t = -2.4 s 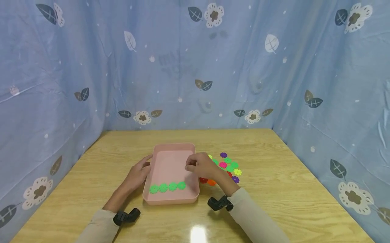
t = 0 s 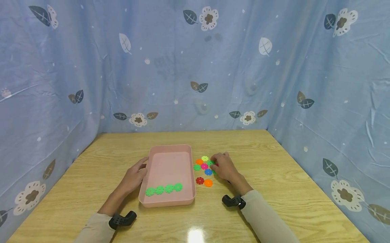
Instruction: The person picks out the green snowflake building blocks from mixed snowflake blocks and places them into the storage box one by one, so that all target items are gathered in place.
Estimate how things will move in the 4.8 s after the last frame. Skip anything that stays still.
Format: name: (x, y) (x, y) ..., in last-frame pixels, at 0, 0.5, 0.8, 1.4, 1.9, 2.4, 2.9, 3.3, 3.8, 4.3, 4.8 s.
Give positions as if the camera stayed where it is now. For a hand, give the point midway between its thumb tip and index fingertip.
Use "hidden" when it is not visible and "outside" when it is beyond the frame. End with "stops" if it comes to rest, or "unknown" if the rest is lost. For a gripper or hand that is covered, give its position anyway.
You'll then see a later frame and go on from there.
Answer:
green snowflake block: (210, 163) (210, 162) (210, 162) (203, 158) (194, 161) (188, 172) (186, 182) (187, 185) stops
right hand: (211, 164) (212, 163) (212, 162) (204, 159) (195, 161) (190, 172) (186, 180) (187, 182) (185, 182) (185, 183) (191, 168)

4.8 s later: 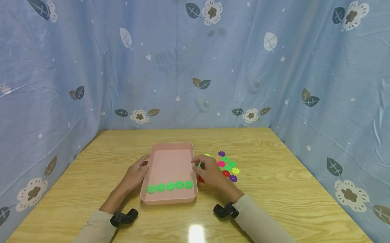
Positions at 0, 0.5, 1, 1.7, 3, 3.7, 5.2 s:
green snowflake block: (199, 165) (199, 165) (199, 165) (199, 166) (184, 156) (167, 167) (152, 182)
right hand: (193, 166) (200, 164) (200, 165) (199, 168) (186, 156) (167, 166) (154, 181)

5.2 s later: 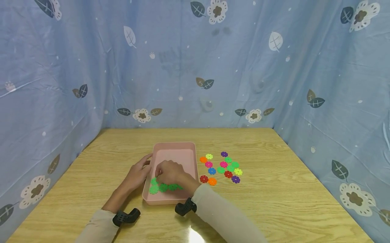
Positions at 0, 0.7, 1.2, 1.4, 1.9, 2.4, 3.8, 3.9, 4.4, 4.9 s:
right hand: (157, 181) (160, 179) (163, 183) (164, 184) (165, 185) (167, 184) (173, 186) (173, 186) (174, 182) (191, 167)

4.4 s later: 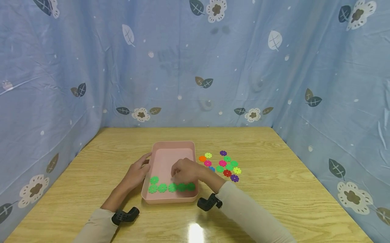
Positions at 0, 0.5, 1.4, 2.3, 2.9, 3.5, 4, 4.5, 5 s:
green snowflake block: (220, 169) (220, 169) (220, 169) (220, 169) (219, 168) (217, 165) (209, 162) (198, 161) (181, 167)
right hand: (173, 181) (190, 165) (217, 166) (222, 170) (221, 171) (220, 164) (211, 161) (198, 160) (182, 166)

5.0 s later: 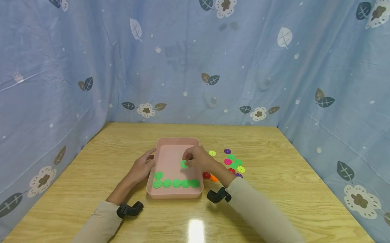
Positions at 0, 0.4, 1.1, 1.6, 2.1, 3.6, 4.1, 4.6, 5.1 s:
green snowflake block: (185, 165) (173, 171) (169, 175) stops
right hand: (185, 164) (174, 170) (169, 176) (170, 176) (169, 175) (196, 152) (207, 152) (219, 155) (231, 158)

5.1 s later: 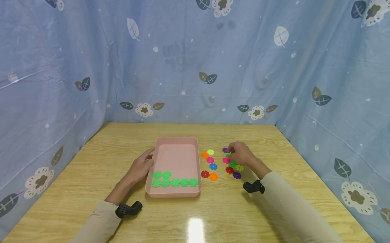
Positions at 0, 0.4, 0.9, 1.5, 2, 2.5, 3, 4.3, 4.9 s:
green snowflake block: (229, 155) (229, 155) (229, 155) (228, 153) (225, 151) (217, 148) (206, 148) (185, 162) (178, 172)
right hand: (229, 157) (230, 157) (230, 157) (230, 149) (226, 149) (218, 147) (208, 147) (185, 160) (178, 171)

